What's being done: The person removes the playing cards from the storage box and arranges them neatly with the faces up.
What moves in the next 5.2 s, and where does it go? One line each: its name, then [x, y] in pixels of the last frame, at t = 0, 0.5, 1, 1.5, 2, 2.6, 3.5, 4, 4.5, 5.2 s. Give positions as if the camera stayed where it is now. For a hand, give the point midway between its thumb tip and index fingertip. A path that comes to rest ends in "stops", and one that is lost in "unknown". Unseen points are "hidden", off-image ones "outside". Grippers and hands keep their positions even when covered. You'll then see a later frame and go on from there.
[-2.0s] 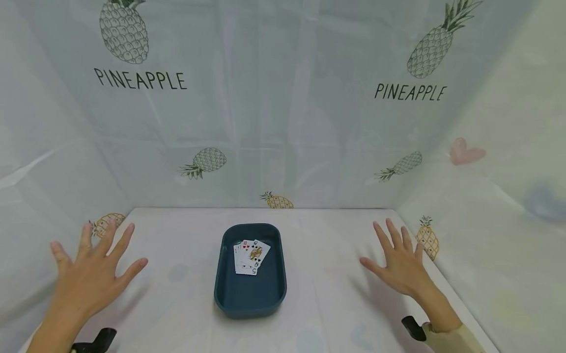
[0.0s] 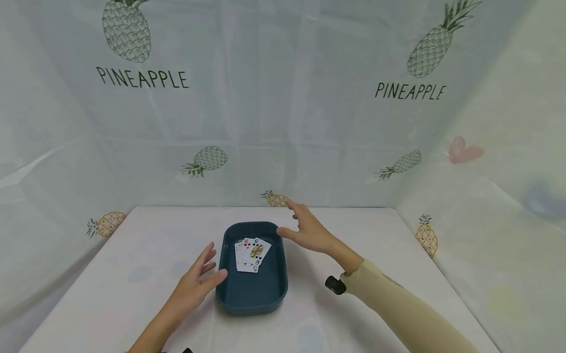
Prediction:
black queen playing card: [257, 251] [257, 251] [257, 251] [252, 252] [253, 252] [252, 254] [248, 256] [253, 253] [275, 244] [306, 238]
left hand: [219, 259] [228, 270] [226, 278] stops
right hand: [282, 216] [263, 227] [253, 240] [247, 250] [245, 254] [247, 259] [243, 260] [248, 257] [271, 247] [302, 240]

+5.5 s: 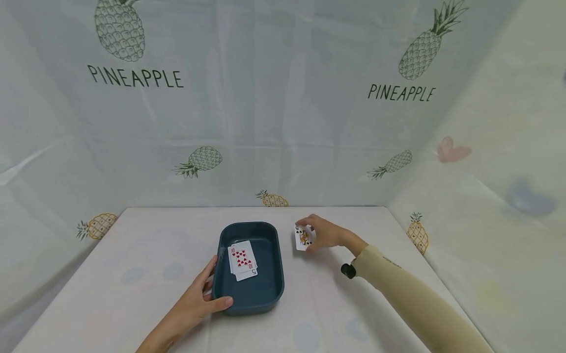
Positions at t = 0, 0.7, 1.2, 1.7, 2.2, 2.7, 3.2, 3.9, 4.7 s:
right hand: [303, 241] [302, 250] [302, 252] [302, 252] [301, 252] [301, 248] [287, 234] [259, 230] [241, 247]

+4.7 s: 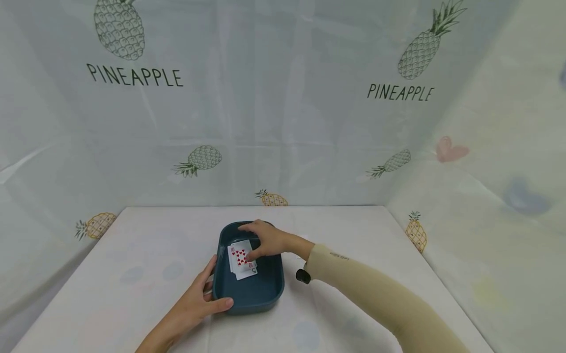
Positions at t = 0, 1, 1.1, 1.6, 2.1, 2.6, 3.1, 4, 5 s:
ten of hearts playing card: [241, 257] [240, 256] [240, 256] [241, 255] [242, 250] [255, 245] [286, 238] [320, 243] [320, 245]
right hand: [241, 246] [234, 258] [234, 259] [235, 260] [237, 254] [251, 248] [282, 240] [320, 246] [320, 249]

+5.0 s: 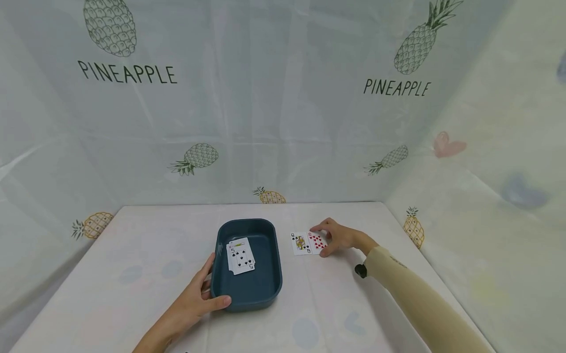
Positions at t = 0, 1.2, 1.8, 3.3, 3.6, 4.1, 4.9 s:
right hand: [318, 246] [317, 246] [305, 232] [234, 251] [234, 257] [236, 264] [237, 265]

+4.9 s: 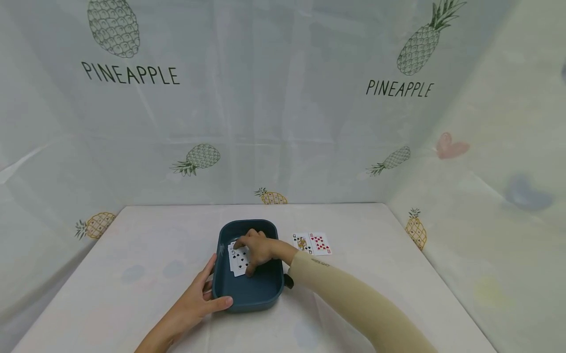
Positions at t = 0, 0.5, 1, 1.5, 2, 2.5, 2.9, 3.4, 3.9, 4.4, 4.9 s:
seven of spades playing card: [241, 257] [241, 257] [240, 257] [241, 257] [244, 254] [259, 244] [301, 230] [335, 235] [341, 240] stops
right hand: [239, 265] [239, 264] [240, 265] [240, 264] [242, 259] [256, 248] [299, 233] [335, 238] [341, 244] [339, 246] [338, 247]

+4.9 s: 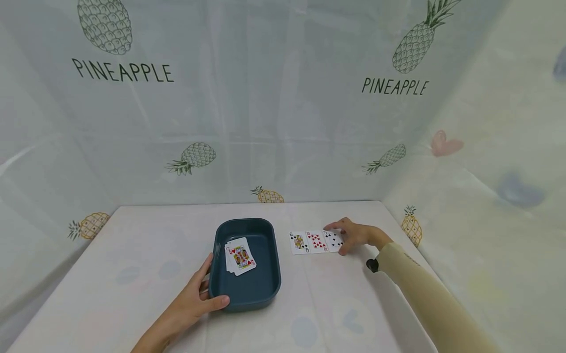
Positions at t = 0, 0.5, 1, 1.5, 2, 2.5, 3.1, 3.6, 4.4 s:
right hand: [335, 245] [334, 245] [333, 245] [334, 244] [310, 232] [260, 240] [237, 253] [235, 259] [236, 261]

